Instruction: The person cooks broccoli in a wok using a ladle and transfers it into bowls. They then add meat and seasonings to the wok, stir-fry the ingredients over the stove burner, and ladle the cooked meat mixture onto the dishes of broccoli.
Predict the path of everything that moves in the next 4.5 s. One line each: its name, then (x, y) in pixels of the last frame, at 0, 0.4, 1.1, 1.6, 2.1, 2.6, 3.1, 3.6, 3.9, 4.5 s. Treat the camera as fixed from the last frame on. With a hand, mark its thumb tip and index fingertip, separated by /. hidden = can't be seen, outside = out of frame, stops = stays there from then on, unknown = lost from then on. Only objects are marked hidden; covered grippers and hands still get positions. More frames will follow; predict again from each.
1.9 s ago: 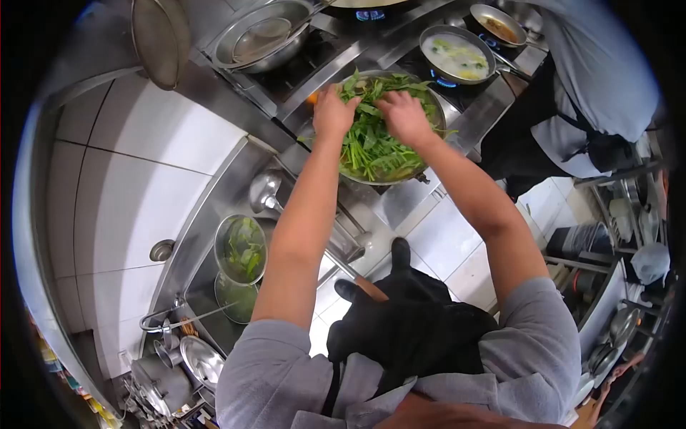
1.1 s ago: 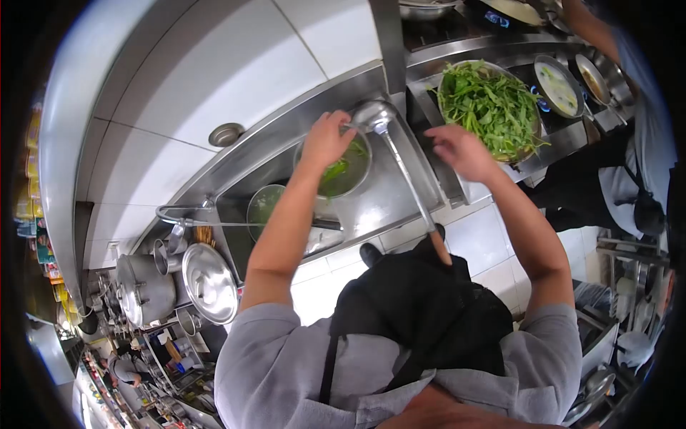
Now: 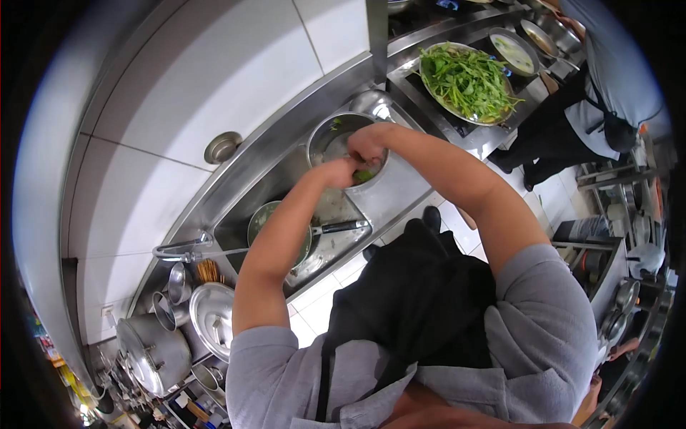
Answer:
domed steel lid: (214, 320) (214, 320) (214, 320) (214, 320) (225, 325) (238, 330) (272, 369) (301, 349) (318, 287) (452, 64)
handful of leafy greens: (362, 172) (298, 145) (467, 51) hidden hidden hidden hidden hidden hidden hidden
left hand: (360, 185)/(366, 174) (310, 142)/(308, 145) (482, 62)/(469, 47) (384, 135)/(376, 120) (230, 335)/(218, 334) (226, 331)/(222, 334) (275, 379)/(265, 390) (316, 364)/(297, 374) (339, 310)/(331, 315) (464, 49)/(452, 41)
right hand: (372, 163)/(367, 164) (348, 142)/(343, 141) (502, 69)/(496, 59) (420, 75)/(419, 77) (461, 54)/(461, 47) (457, 70)/(456, 58) (429, 63)/(429, 58) (462, 48)/(457, 44) (481, 48)/(481, 46) (533, 92)/(531, 83)

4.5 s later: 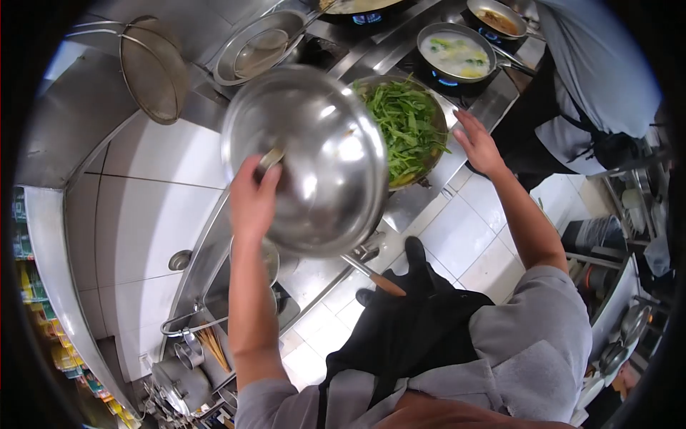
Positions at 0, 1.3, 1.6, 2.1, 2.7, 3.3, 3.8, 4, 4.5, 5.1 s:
small steel pot: (268, 263) (268, 263) (268, 263) (268, 263) (268, 263) (268, 263) (268, 263) (268, 263) (258, 259) (255, 306)
domed steel lid: (304, 161) (388, 114) (350, 97) (381, 115) (399, 117) (382, 131) (374, 133) stops
left hand: (275, 171)/(267, 161) (380, 93)/(364, 87) (328, 71)/(315, 73) (380, 95)/(364, 89) (416, 112)/(408, 103) (399, 120)/(390, 111) (226, 269)/(221, 266) (237, 322)/(235, 320) (248, 284)/(250, 283) (249, 320)/(250, 315)
right hand: (455, 132)/(456, 113) (450, 139)/(452, 128) (441, 109)/(442, 104) (460, 159)/(456, 143) (472, 238)/(467, 225) (447, 236)/(441, 224) (414, 242)/(404, 233) (394, 250)/(381, 243) (267, 251)/(266, 240) (233, 305)/(224, 290)

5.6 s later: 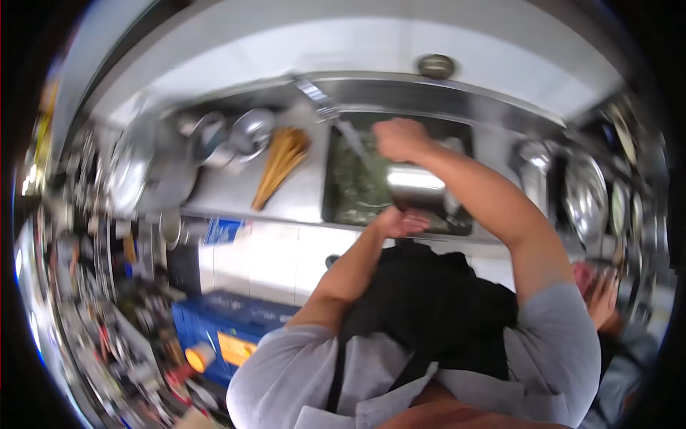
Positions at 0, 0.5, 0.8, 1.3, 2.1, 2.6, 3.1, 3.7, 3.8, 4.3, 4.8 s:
long steel ladle with wooden handle: (539, 193) (539, 193) (539, 193) (535, 179) (466, 237) (254, 219) (158, 208) (111, 177) (110, 176) (115, 150) (123, 159)
small steel pot: (413, 184) (309, 194) (222, 225) (211, 200) (218, 185) (218, 185) (218, 185) (218, 185) (218, 185) hidden hidden
left hand: (411, 203)/(423, 212) (273, 216)/(281, 216) (196, 246)/(200, 244) (197, 227)/(201, 227) (161, 272)/(167, 271) (143, 279)/(149, 280) (154, 327)/(151, 318) (122, 299)/(117, 294) (122, 290)/(115, 285) (108, 249)/(108, 244) (105, 210)/(105, 205)
right hand: (385, 147)/(383, 142) (488, 158)/(493, 143) (423, 145)/(420, 139) (369, 131)/(353, 131) (336, 133)/(339, 129) (319, 135)/(317, 142) (141, 240)/(142, 236) (106, 207)/(100, 196) (103, 198)/(99, 189) (106, 181)/(102, 170) (97, 191)/(101, 181)

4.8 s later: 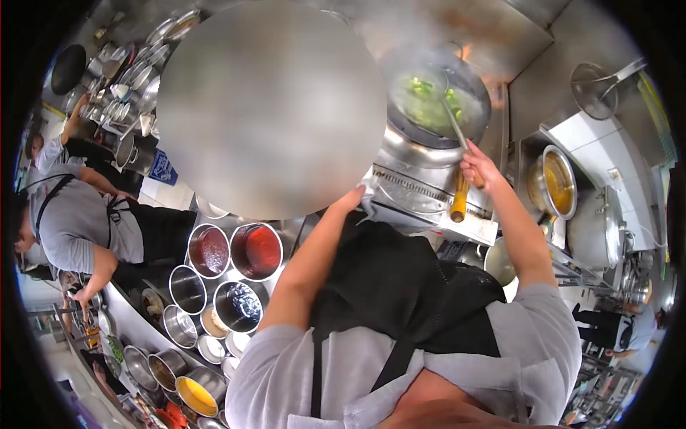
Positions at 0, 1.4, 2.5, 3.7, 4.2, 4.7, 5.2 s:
long steel ladle with wooden handle: (454, 123) (511, 129) (499, 142) (513, 60) (571, 219) (580, 201) (543, 115)
black wok: (435, 99) (445, 101) (404, 135) (407, 90) (441, 95) (435, 93) (435, 93)
broccoli florets: (431, 101) (418, 108) (365, 118) (327, 126) stops
white cloth: (367, 196) (408, 163) (379, 197) (398, 163) (405, 133) (367, 162) (360, 176)
left hand: (364, 186)/(351, 171) (432, 148)/(433, 148) (376, 185)/(377, 187) (403, 149)/(410, 157) (418, 122)/(421, 126) (385, 162)/(380, 151) (368, 185)/(356, 164)
right hand: (465, 157)/(467, 142) (533, 212)/(536, 182) (529, 235)/(531, 196) (622, 135)/(586, 90) (553, 265)/(567, 250) (571, 252)/(578, 235) (557, 187)/(561, 158)

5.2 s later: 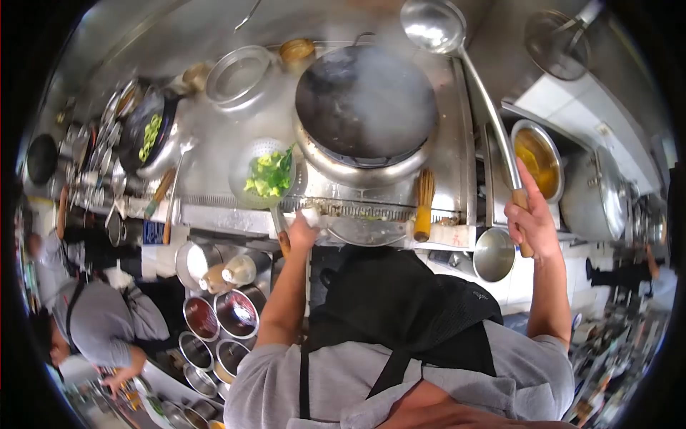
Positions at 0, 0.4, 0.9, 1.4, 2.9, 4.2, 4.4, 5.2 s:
long steel ladle with wooden handle: (488, 107) (418, 117) (237, 338) (220, 411) (400, 150) (201, 278) (204, 280) (335, 181)
left hand: (319, 229)/(303, 210) (449, 372)/(461, 358) outside outside (316, 332)/(311, 325) (204, 286)/(194, 293) (204, 285)/(192, 293) (265, 336)/(259, 328)
right hand: (513, 212)/(519, 164) (452, 173)/(446, 145) (329, 320)/(305, 313) (248, 407)/(230, 398) (434, 186)/(420, 150) (256, 266)/(225, 264) (258, 262)/(224, 263) (414, 257)/(397, 201)

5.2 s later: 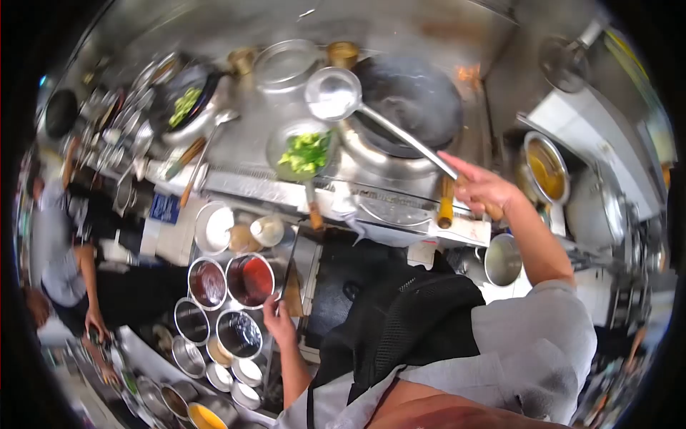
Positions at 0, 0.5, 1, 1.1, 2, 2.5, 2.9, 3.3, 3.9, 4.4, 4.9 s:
long steel ladle with wooden handle: (397, 131) (446, 129) (449, 122) (446, 124) (426, 144) (429, 130) (436, 124) (473, 138) (558, 189) (523, 150) (436, 128)
broccoli florets: (305, 151) (305, 151) (305, 151) (305, 151) (305, 155) (312, 135) (353, 103) (403, 108) (403, 108) (403, 108) (406, 95)
white cloth: (343, 202) (343, 202) (343, 202) (343, 202) (343, 202) (343, 202) (343, 202) (343, 202) (343, 202) (332, 176) (399, 149)
perforated steel strainer with wooden handle: (301, 150) (301, 150) (301, 150) (301, 152) (300, 155) (305, 131) (353, 94) (333, 51) (305, 144) stops
left hand: (281, 302)/(276, 294) (321, 210)/(313, 201) (322, 227)/(316, 221) (323, 227)/(317, 222) (316, 200)/(315, 203) (327, 212)/(320, 206) (372, 179)/(366, 168) (339, 155)/(322, 135) (317, 196)/(300, 182) (335, 178)/(333, 165) (403, 140)/(404, 143)
right hand: (460, 198)/(443, 157) (477, 166)/(468, 143) (466, 169)/(461, 145) (467, 182)/(462, 154) (430, 176)/(433, 157) (446, 164)/(447, 146) (442, 174)/(445, 149) (487, 196)/(490, 168) (540, 220)/(553, 211) (509, 221)/(521, 195) (471, 180)/(460, 150)

